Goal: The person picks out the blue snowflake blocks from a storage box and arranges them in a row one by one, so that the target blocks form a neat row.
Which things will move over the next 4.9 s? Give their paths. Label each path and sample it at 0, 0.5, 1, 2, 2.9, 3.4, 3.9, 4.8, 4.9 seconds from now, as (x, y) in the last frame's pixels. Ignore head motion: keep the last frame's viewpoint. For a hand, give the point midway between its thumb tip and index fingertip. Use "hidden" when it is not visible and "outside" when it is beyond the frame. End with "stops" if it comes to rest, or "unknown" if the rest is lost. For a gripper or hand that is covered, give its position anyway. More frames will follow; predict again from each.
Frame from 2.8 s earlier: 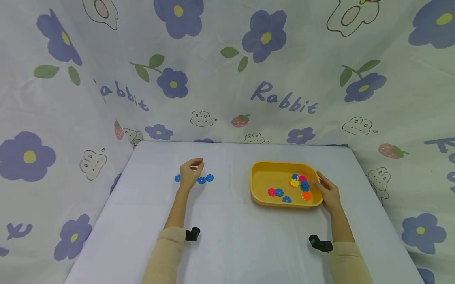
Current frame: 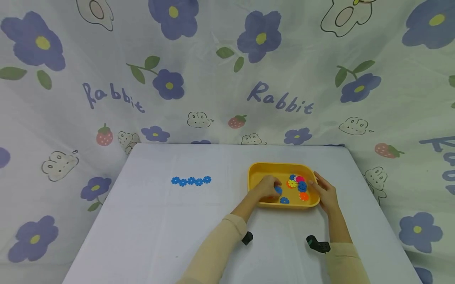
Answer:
blue snowflake block: (279, 190) (280, 185) (268, 174) (220, 170) (217, 180) stops
left hand: (278, 192) (279, 187) (266, 175) (216, 171) (213, 181) (215, 179) (213, 179) (231, 175) (241, 177)

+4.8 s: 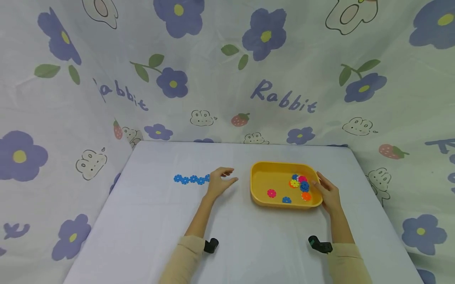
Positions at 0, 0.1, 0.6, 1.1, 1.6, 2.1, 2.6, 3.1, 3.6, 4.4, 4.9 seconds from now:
left hand: (231, 175) (241, 178) (280, 190) (289, 198) (287, 200) (286, 203) (284, 205) (281, 192) (282, 195) (280, 204) (282, 201)

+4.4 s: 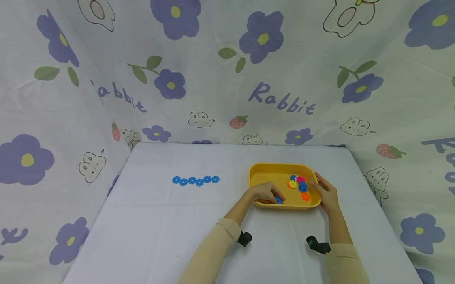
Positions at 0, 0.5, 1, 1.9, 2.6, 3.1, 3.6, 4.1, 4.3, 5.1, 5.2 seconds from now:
blue snowflake block: (279, 200) (280, 198) (284, 194) (281, 192) (272, 181) (249, 172) (233, 174) (223, 177) stops
left hand: (278, 204) (280, 202) (282, 197) (280, 194) (271, 184) (248, 174) (232, 176) (221, 178) (221, 179) stops

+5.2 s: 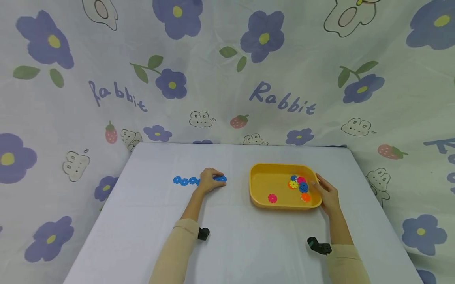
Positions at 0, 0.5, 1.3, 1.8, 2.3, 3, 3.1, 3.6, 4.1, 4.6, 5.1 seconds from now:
left hand: (220, 180) (219, 180) (220, 182) (220, 180) (225, 170) (261, 172) (265, 173) (279, 179) (287, 185) (292, 187) (295, 188)

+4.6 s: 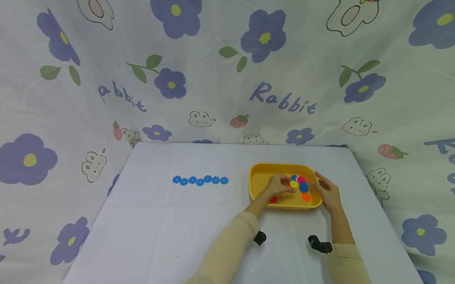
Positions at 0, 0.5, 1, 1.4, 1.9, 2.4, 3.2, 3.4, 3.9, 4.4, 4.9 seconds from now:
blue snowflake block: (304, 189) (304, 189) (304, 189) (305, 194) (305, 196) (304, 198) (297, 187) (291, 183) (269, 170) (237, 168) (237, 180)
left hand: (292, 187) (295, 188) (297, 191) (304, 200) (305, 203) (303, 202) (297, 190) (290, 186) (267, 171) (235, 170) (236, 181)

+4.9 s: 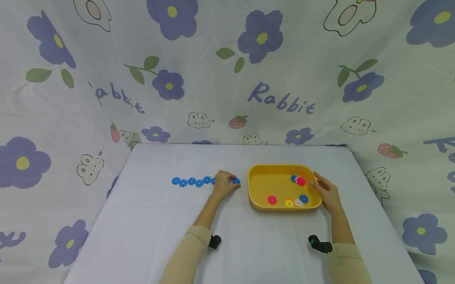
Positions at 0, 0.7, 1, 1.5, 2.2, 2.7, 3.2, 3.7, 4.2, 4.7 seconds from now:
left hand: (235, 182) (234, 182) (232, 182) (228, 181) (227, 181) (227, 183) (228, 181) (255, 177) (288, 188) (302, 201)

